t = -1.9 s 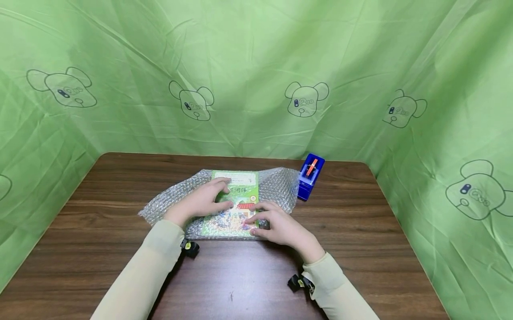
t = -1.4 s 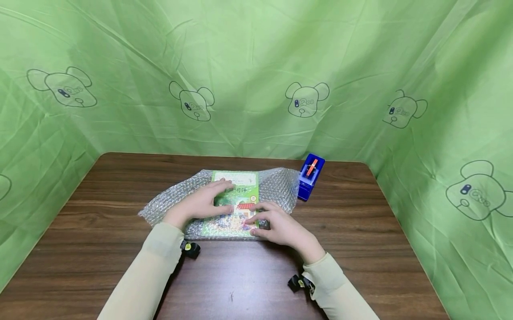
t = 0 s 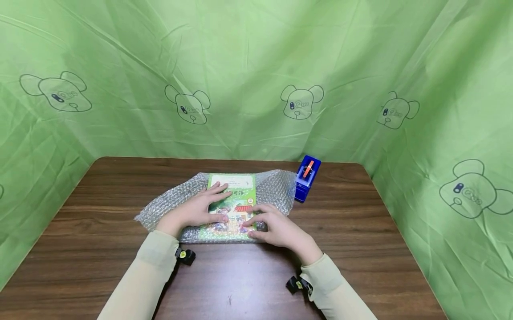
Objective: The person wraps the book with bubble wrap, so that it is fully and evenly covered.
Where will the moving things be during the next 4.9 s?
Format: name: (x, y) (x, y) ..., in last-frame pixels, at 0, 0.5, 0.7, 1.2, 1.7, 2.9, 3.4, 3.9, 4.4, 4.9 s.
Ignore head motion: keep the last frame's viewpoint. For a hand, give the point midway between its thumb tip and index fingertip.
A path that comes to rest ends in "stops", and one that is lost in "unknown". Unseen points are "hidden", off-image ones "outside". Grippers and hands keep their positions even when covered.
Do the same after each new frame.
right hand: (245, 233) (245, 233) (245, 233) (245, 232) (254, 224) (299, 207) (301, 207) (297, 207) (293, 207) (288, 209)

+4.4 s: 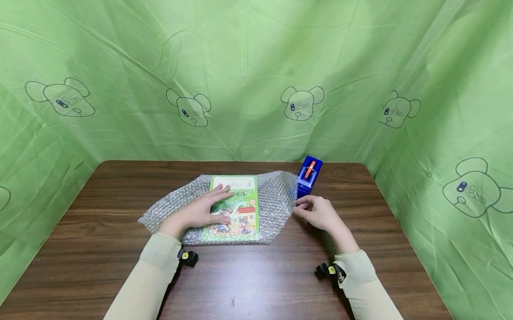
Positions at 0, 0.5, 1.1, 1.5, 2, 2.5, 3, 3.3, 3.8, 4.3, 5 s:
right hand: (295, 208) (290, 210) (288, 205) (287, 201) (281, 195) (274, 192) (265, 190) (260, 191) (251, 195) (246, 197) (239, 199)

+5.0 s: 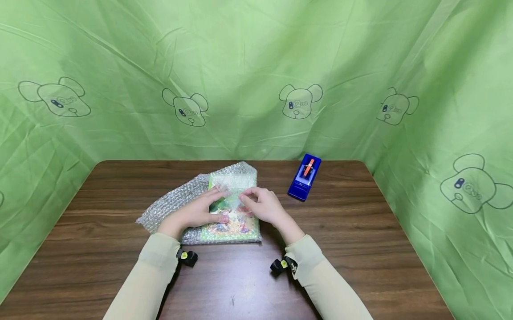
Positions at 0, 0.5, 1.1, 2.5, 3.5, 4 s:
left hand: (227, 207) (228, 207) (229, 207) (222, 198) (229, 206) (229, 205)

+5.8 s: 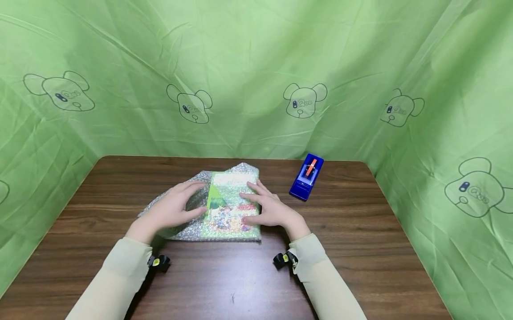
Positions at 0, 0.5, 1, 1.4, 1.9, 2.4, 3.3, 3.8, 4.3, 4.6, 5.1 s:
bubble wrap sheet: (212, 205) (211, 205) (210, 205) (209, 205) (209, 205) (210, 205) (214, 206) (223, 206) (227, 205) (231, 205) (234, 204)
left hand: (203, 197) (164, 188) (146, 195) (150, 200) (155, 207) (161, 197) (174, 199) (191, 189) (196, 184) (217, 187) (236, 198)

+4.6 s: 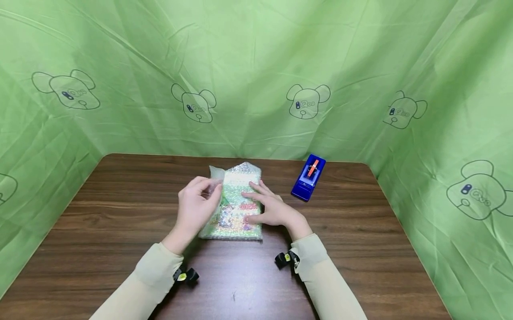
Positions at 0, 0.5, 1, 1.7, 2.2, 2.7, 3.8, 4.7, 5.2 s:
left hand: (219, 185) (238, 197) (242, 201) (248, 209) (246, 214) (244, 218) (232, 210) stops

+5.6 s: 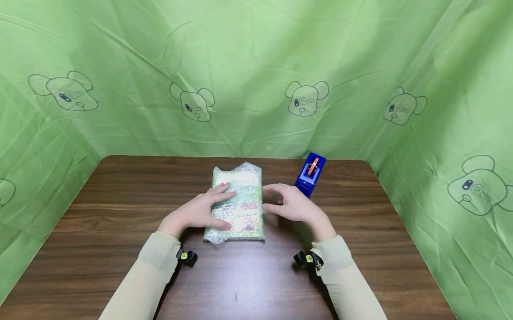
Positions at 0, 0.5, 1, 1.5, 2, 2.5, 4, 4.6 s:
right hand: (261, 198) (288, 178) (310, 172) (313, 175) (311, 178) (307, 180) (308, 174) (306, 182)

